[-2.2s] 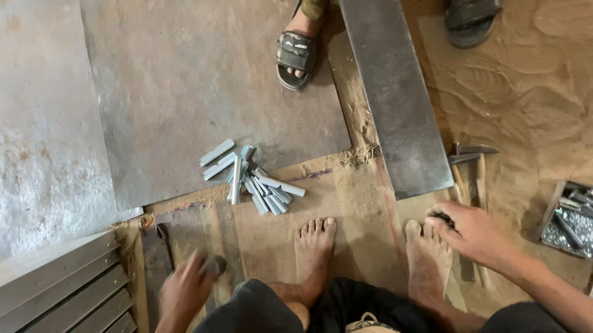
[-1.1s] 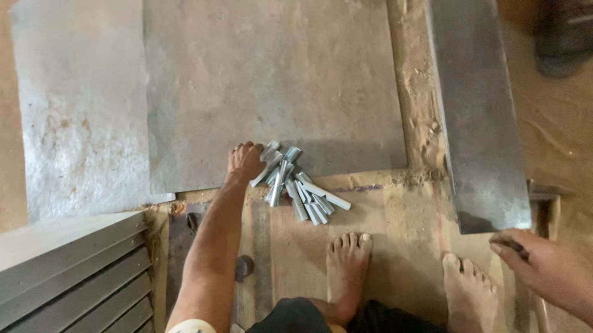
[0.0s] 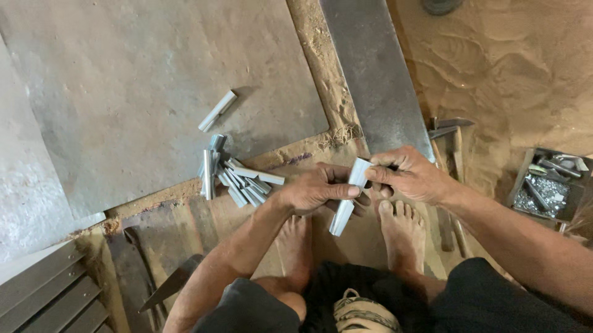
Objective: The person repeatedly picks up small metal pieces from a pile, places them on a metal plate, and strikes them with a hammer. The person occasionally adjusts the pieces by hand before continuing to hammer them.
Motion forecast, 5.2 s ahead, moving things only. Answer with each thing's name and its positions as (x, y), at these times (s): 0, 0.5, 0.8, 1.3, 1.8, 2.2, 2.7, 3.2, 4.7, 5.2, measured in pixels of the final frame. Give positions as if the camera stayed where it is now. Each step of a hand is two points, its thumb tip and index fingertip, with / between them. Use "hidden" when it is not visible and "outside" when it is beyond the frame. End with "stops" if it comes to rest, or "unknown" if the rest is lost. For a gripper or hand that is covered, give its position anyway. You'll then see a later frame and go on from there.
nested silver metal channels: (349, 196) (322, 177) (280, 153) (300, 154) (329, 144) (339, 160) (333, 177) (311, 156) (344, 71) (344, 71)
left hand: (355, 190)/(366, 185) (332, 175)/(325, 172) (297, 145)/(297, 150) (311, 140)/(315, 135) (330, 155)/(326, 126) (344, 169)/(340, 146) (339, 161)/(342, 156) (312, 140)/(314, 133) (201, 158)/(202, 156) (225, 154)/(218, 130)
right hand: (367, 173)/(363, 183) (331, 158)/(332, 168) (338, 140)/(343, 147) (330, 132)/(346, 126) (338, 142)/(341, 143) (351, 148)/(351, 150) (340, 149)/(343, 155) (335, 133)/(341, 142) (385, 136)/(382, 133) (379, 152)/(380, 148)

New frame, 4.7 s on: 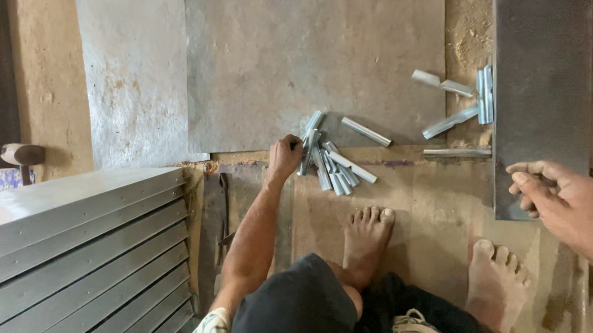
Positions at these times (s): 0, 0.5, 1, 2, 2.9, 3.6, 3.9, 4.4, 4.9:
short silver metal channel: (366, 131) (366, 131) (407, 130) (445, 141) (445, 141) (445, 141) (445, 141) (445, 141) hidden
nested silver metal channels: (313, 126) (313, 126) (313, 126) (312, 118) (494, 171) (471, 208) (418, 160) (444, 187) (413, 159)
left hand: (303, 139)/(302, 136) (325, 141)/(328, 116) (403, 140)/(404, 125) (314, 125)/(308, 109) (490, 184)/(494, 153) (498, 215)/(491, 190) (445, 168)/(433, 164) (470, 203)/(462, 180) (439, 167)/(426, 159)
right hand: (517, 176)/(511, 171) (502, 191)/(502, 187) (506, 191)/(503, 185) (513, 145)/(519, 155) (514, 178)/(502, 178) (500, 183)/(503, 198) (502, 171)/(506, 184) (468, 177)/(477, 177) (478, 143)/(498, 144)

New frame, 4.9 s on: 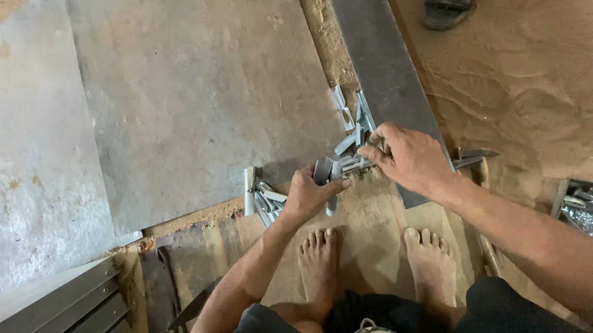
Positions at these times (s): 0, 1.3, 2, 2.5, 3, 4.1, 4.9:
nested silver metal channels: (326, 180) (364, 150) (364, 150) (364, 150) (364, 150) (364, 150) hidden
nested silver metal channels: (249, 191) (246, 177) (243, 188) (359, 215) (360, 217) (362, 217) (340, 199)
nested silver metal channels: hidden hidden hidden hidden (336, 200) (239, 204) (239, 204)
left hand: (346, 181)/(336, 177) (252, 178)/(240, 168) (245, 189)/(245, 174) (357, 218)/(362, 201) (336, 197)/(337, 179) (375, 227)/(361, 201) (347, 197)/(340, 188)
right hand: (364, 155)/(379, 152) (381, 150)/(387, 129) (389, 177)/(391, 171) (358, 205)/(362, 185) (367, 202)/(376, 191) (368, 201)/(376, 198) (364, 161)/(378, 156)

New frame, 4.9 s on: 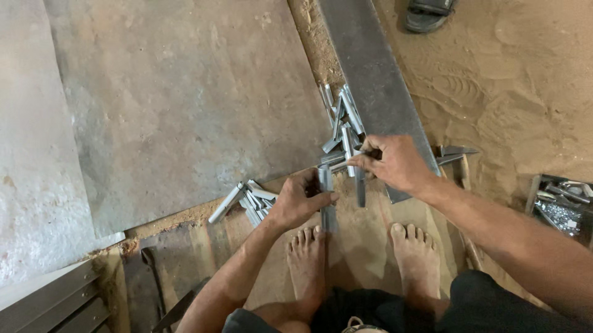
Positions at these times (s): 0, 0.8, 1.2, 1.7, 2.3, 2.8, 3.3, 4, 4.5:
nested silver metal channels: (327, 196) (315, 188) (334, 193) (320, 189) (345, 224) (308, 156) (290, 131) stops
nested silver metal channels: (226, 203) (226, 203) (226, 203) (226, 203) (226, 203) (226, 203) (224, 184) (352, 208) (344, 213)
left hand: (334, 195)/(328, 186) (329, 183)/(326, 169) (350, 201)/(334, 180) (334, 184)/(326, 173) (359, 222)/(350, 204) (295, 136)/(288, 133) (230, 192)/(224, 184) (360, 225)/(355, 200) (353, 209)/(360, 199)
right hand: (351, 159)/(364, 154) (347, 157)/(356, 156) (344, 179)/(349, 177) (348, 167)/(362, 165) (344, 200)/(357, 200) (355, 123)/(367, 135) (367, 168)/(367, 153) (363, 205)/(362, 203) (370, 189)/(361, 191)

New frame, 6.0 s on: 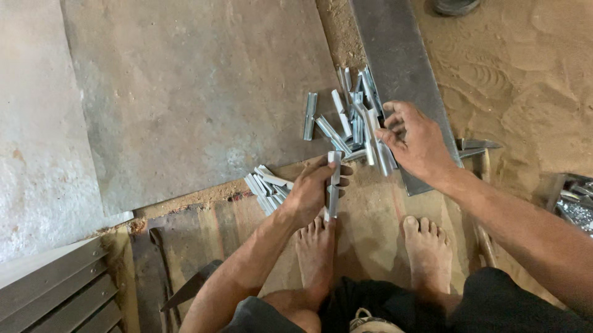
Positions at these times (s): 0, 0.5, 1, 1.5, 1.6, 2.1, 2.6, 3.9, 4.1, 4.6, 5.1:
nested silver metal channels: (333, 185) (355, 196) (303, 132) (294, 123) stops
long stack of silver channels: (276, 180) (276, 180) (276, 180) (281, 166) (293, 158) (370, 175) (369, 202) (361, 206) (345, 187) (354, 196) (343, 172)
left hand: (333, 160)/(347, 160) (369, 191)/(361, 167) (300, 136)/(290, 122) (286, 175)/(287, 160) (303, 171)/(300, 153) (365, 195)/(363, 161) (373, 195)/(378, 187) (362, 196)/(364, 186) (341, 174)/(346, 168) (364, 195)/(359, 182) (343, 161)/(342, 150)
right hand: (379, 132)/(387, 112) (366, 173)/(374, 175) (379, 129)/(395, 106) (401, 164)/(403, 150) (389, 167)/(390, 157) (375, 176)/(370, 174) (373, 179)/(367, 184) (371, 181)/(365, 185) (382, 174)/(374, 176) (364, 181)/(358, 182) (364, 198)/(358, 192)

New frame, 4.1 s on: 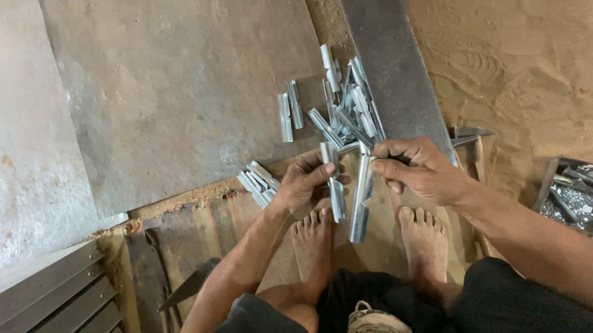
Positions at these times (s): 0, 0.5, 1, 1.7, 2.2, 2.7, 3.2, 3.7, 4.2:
long stack of silver channels: (334, 181) (344, 191) (332, 167) (339, 157) hidden hidden hidden hidden hidden
nested silver metal channels: (265, 177) (265, 177) (265, 177) (265, 177) (258, 176) (253, 148) (351, 173) (328, 176) (344, 185)
left hand: (333, 168)/(338, 161) (357, 188)/(351, 175) (334, 155)/(333, 143) (345, 172)/(345, 151) (274, 169)/(280, 160) (265, 157)/(255, 145) (361, 182)/(351, 160) (355, 178)/(347, 169) (370, 197)/(363, 199)
right hand: (374, 166)/(366, 169) (356, 174)/(350, 175) (357, 190)/(350, 185) (371, 182)/(367, 187) (391, 144)/(389, 140) (388, 156)/(386, 152) (371, 169)/(370, 170) (374, 164)/(370, 169) (364, 177)/(374, 189)

